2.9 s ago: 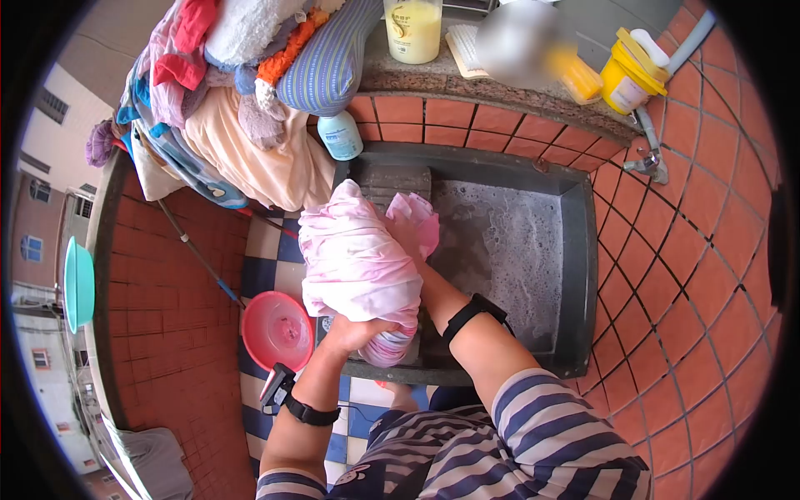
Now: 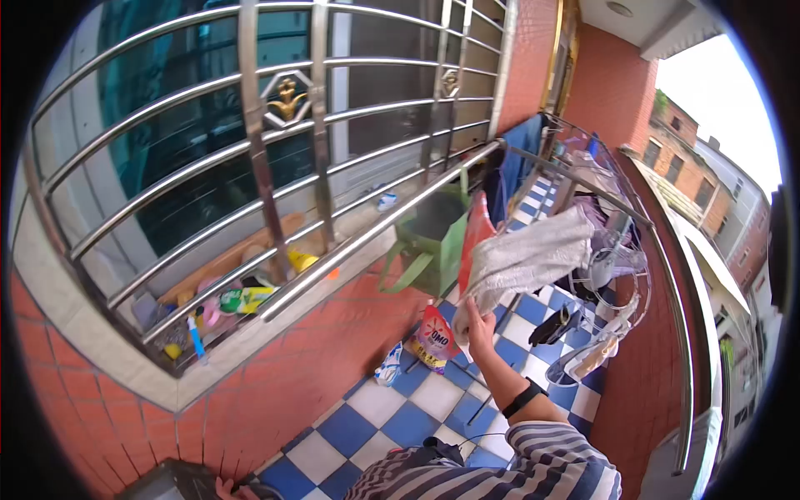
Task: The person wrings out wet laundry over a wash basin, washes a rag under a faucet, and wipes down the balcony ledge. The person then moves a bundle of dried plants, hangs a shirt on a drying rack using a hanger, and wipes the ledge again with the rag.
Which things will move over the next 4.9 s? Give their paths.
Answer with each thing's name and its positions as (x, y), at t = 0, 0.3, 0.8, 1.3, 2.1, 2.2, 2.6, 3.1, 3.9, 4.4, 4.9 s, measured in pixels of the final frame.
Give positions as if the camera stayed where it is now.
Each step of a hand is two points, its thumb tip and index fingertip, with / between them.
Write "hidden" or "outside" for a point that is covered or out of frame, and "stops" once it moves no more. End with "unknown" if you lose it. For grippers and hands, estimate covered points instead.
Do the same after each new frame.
white rag: (525, 260) outside hidden hidden hidden hidden hidden hidden hidden hidden hidden
left hand: (236, 492)/(213, 483) outside unknown
right hand: (446, 320)/(442, 326) (273, 479)/(274, 475) unknown

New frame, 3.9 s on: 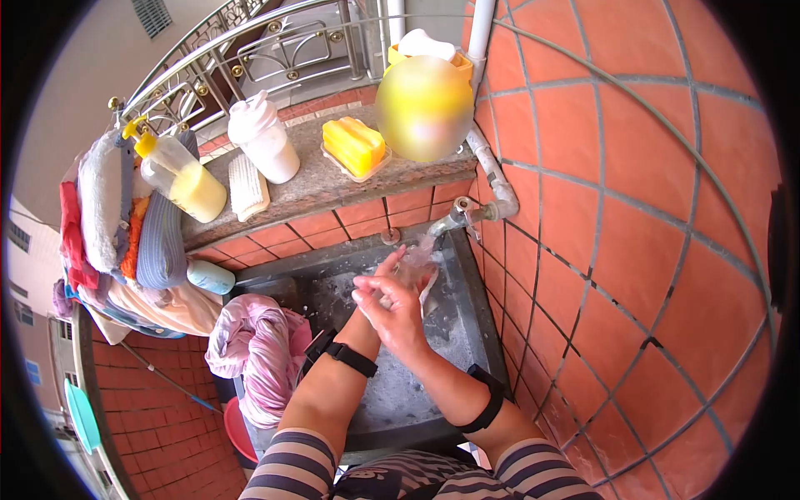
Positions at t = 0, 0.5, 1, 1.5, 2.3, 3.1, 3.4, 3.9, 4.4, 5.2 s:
white rag: (419, 282) (417, 299) (403, 285) (384, 288) (421, 264) (421, 263) (443, 267) (411, 275) (407, 297) (399, 340)
metal faucet handle: (466, 212) (466, 212) (466, 212) (466, 212) (466, 212) (466, 212) (466, 212) (466, 212) (466, 208) (449, 207)
left hand: (388, 257)/(409, 250) (411, 260)/(420, 269) (403, 301)/(423, 252) (379, 257)/(415, 269) (409, 284)/(405, 269) (395, 265)/(396, 276) (414, 269)/(433, 268) (385, 273)/(405, 270) (470, 220)/(434, 183) (374, 288)/(401, 306)
right hand: (371, 275)/(376, 282) (426, 264)/(430, 275) (409, 265)/(402, 250) (395, 283)/(388, 272) (441, 254)/(441, 242) (427, 274)/(419, 248) (471, 272)/(450, 240) (463, 239)/(416, 234) (418, 232)/(418, 214) (385, 348)/(391, 313)

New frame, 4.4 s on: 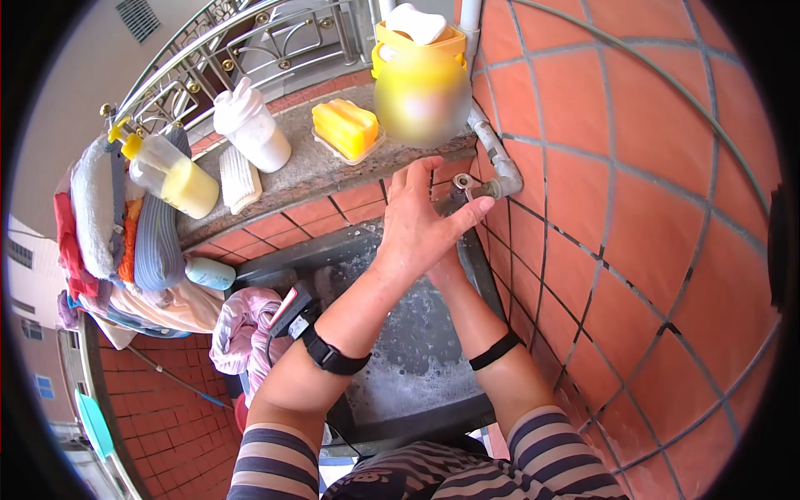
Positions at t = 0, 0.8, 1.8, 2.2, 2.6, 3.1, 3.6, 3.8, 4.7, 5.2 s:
white rag: (408, 283) (401, 330) (352, 410) (371, 421) (396, 426) (402, 440) outside outside outside hidden
metal faucet handle: (466, 186) (448, 186) (448, 186) (448, 186) (448, 186) (448, 186) hidden hidden hidden hidden
left hand: (471, 199)/(431, 161) (375, 275)/(404, 293) (378, 458)/(380, 454) (407, 460)/(405, 453) (439, 445)/(439, 440) (446, 450)/(446, 442) outside outside outside unknown
right hand: (418, 214)/(417, 195) (386, 338)/(391, 301) (339, 379)/(343, 384) (342, 416)/(349, 414) (360, 421)/(371, 423) (366, 439)/(375, 440) outside/(233, 493) outside unknown

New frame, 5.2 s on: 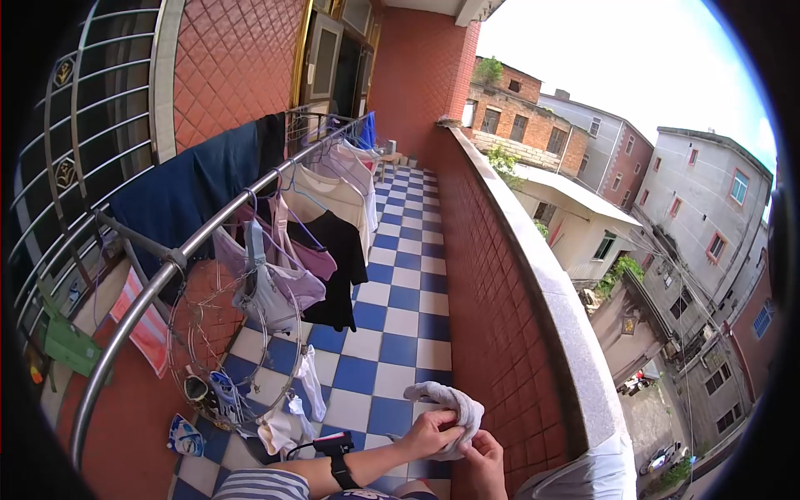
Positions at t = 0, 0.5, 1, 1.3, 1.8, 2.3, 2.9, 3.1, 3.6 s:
white rag: (452, 412) (471, 284) (476, 218) (514, 206) (546, 275) (528, 247) (499, 203) (492, 191) (488, 184)
left hand: (461, 427)/(467, 419) (466, 289)/(466, 278) (448, 199)/(449, 197) (487, 189)/(487, 186) (495, 251)/(499, 249) (394, 275)/(393, 277) (423, 220)/(423, 222) (414, 213)/(413, 216) (396, 207)/(396, 209)
right hand: (464, 440)/(469, 430) (481, 274)/(487, 280) (501, 221)/(501, 225) (539, 221)/(541, 223) (542, 275)/(564, 272) (523, 239)/(538, 242) (499, 193)/(512, 197) (490, 181)/(501, 185) (490, 179)/(499, 181)

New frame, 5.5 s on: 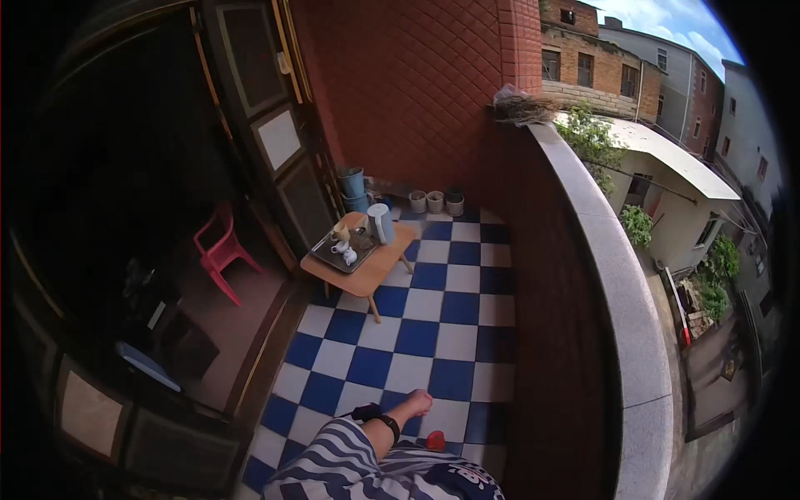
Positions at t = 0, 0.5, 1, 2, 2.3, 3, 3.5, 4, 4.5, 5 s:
white rag: hidden hidden hidden (584, 217) (567, 181) (545, 137) (543, 124) (543, 124) (543, 124) hidden
bundle of dried plants on plastic sheet: (522, 109) (522, 109) (522, 109) (522, 109) (522, 109) (522, 109) (522, 110) (521, 109) (500, 92) (471, 110)

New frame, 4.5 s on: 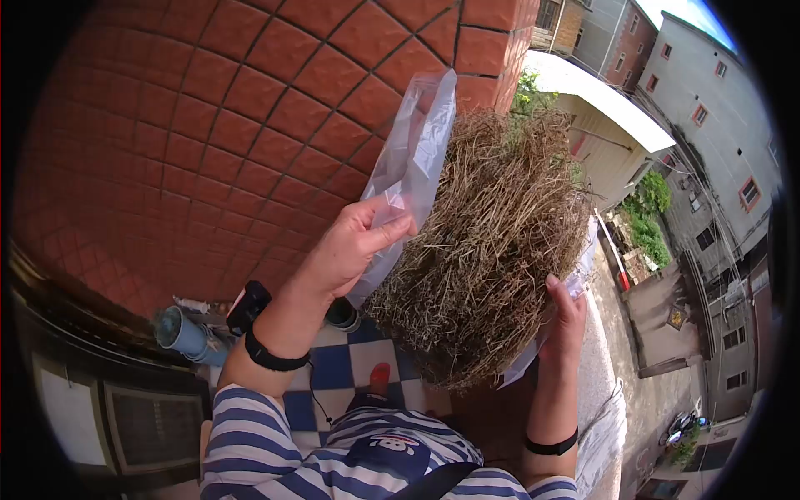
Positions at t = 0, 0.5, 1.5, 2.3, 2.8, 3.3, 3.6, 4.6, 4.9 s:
bundle of dried plants on plastic sheet: (481, 244) (355, 325) (136, 326) (149, 315) (147, 317) (158, 314) (162, 301) stops
left hand: (409, 217)/(417, 223) (335, 379)/(329, 363) (147, 354)/(145, 350) (161, 303)/(161, 303) (156, 297)/(155, 295) (169, 309)/(169, 311) (183, 324)/(188, 326) (268, 379)/(270, 380) (327, 339)/(329, 337)
right hand: (551, 273)/(556, 274) (406, 293)/(404, 280) (127, 287)/(124, 285) (134, 279)/(132, 275) (131, 281)/(130, 278) (160, 279)/(160, 268) (269, 301)/(277, 305) (506, 367)/(529, 350) (652, 415)/(676, 401)

